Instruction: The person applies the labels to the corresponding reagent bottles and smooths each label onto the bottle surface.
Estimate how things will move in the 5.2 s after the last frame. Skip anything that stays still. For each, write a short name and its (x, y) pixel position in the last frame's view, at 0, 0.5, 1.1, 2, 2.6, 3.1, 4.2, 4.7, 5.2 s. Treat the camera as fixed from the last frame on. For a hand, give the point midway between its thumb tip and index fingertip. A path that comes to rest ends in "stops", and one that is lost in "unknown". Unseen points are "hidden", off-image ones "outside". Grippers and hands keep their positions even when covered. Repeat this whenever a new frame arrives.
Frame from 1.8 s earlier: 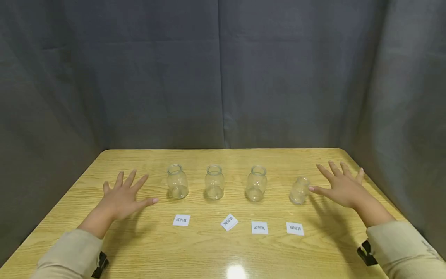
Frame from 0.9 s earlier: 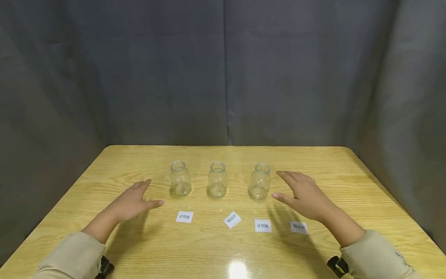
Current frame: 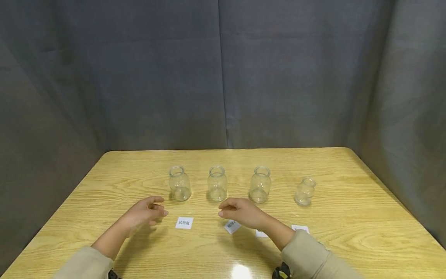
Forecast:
white label with printed characters: (184, 223) (184, 223) (184, 223) (183, 222) (188, 216) (198, 209) (207, 216) stops
left hand: (170, 202) (175, 206) (179, 208) (182, 212) (188, 207) (196, 200) (200, 209) stops
right hand: (220, 206) (209, 207) (198, 209) (194, 210) (196, 208) (202, 204) (210, 206) stops

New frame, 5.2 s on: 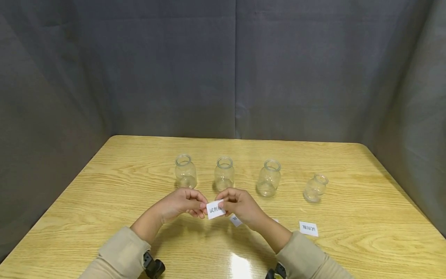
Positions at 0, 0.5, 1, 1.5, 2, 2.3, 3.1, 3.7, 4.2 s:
white label with printed characters: (215, 208) (216, 204) (216, 203) (214, 204) (216, 203) (216, 201) (218, 198) stops
left hand: (208, 203) (208, 199) (211, 196) (213, 195) stops
right hand: (219, 200) (219, 195) (219, 194) (217, 193) (218, 193) (219, 191) (220, 189) stops

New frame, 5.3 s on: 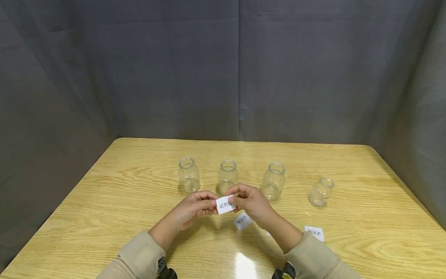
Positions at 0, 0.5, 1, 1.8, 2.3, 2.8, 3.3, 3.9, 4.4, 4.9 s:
white label with printed characters: (225, 204) (222, 201) (220, 201) (221, 206) (223, 206) (226, 207) (223, 212) (222, 208) (223, 204) (217, 208)
blank white label backing paper: hidden hidden hidden hidden (217, 207) (216, 207) (211, 209) (209, 207) (205, 216) (202, 231)
left hand: (218, 199) (216, 198) (215, 198) (220, 200) (218, 200) (216, 201) (211, 202) (207, 201) (204, 207) (206, 208)
right hand: (229, 195) (230, 195) (229, 197) (221, 201) (224, 200) (227, 201) (226, 205) (228, 200) (228, 197) (220, 198)

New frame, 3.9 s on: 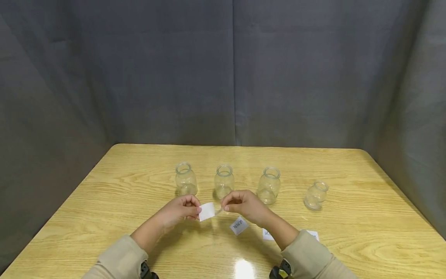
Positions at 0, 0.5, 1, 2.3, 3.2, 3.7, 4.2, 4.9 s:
white label with printed characters: (219, 212) (220, 208) (213, 212) (194, 203) (187, 197) (186, 194) (185, 193) (184, 191)
blank white label backing paper: (206, 212) (202, 221) (199, 235) stops
left hand: (203, 206) (200, 212) (202, 212) (191, 201) (185, 194) (184, 191) stops
right hand: (224, 204) (224, 201) (217, 202) (203, 198) (196, 191) (196, 189) stops

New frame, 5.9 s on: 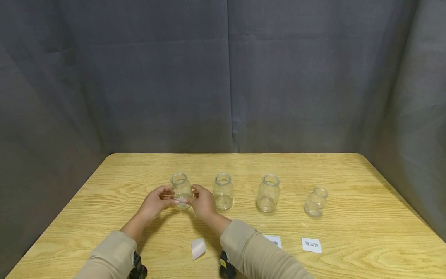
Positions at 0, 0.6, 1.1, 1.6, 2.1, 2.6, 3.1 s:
left hand: (180, 191) (179, 193) (178, 194) (176, 192) (174, 197) (178, 204) (195, 207)
right hand: (190, 190) (190, 193) (189, 194) (190, 196) (189, 201) (199, 202) (213, 202)

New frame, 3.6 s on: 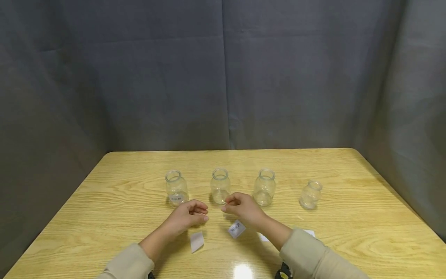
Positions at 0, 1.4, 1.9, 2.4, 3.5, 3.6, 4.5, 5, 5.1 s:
white label with printed characters: (236, 229) (235, 230) (235, 230) (234, 225) (234, 206) (234, 208) (234, 212) stops
left hand: (210, 208) (232, 219) (232, 219) (233, 220) (231, 207) (231, 206) (229, 206) (228, 211) (229, 211)
right hand: (224, 201) (239, 222) (240, 223) (238, 219) (238, 202) (238, 203) (237, 208) stops

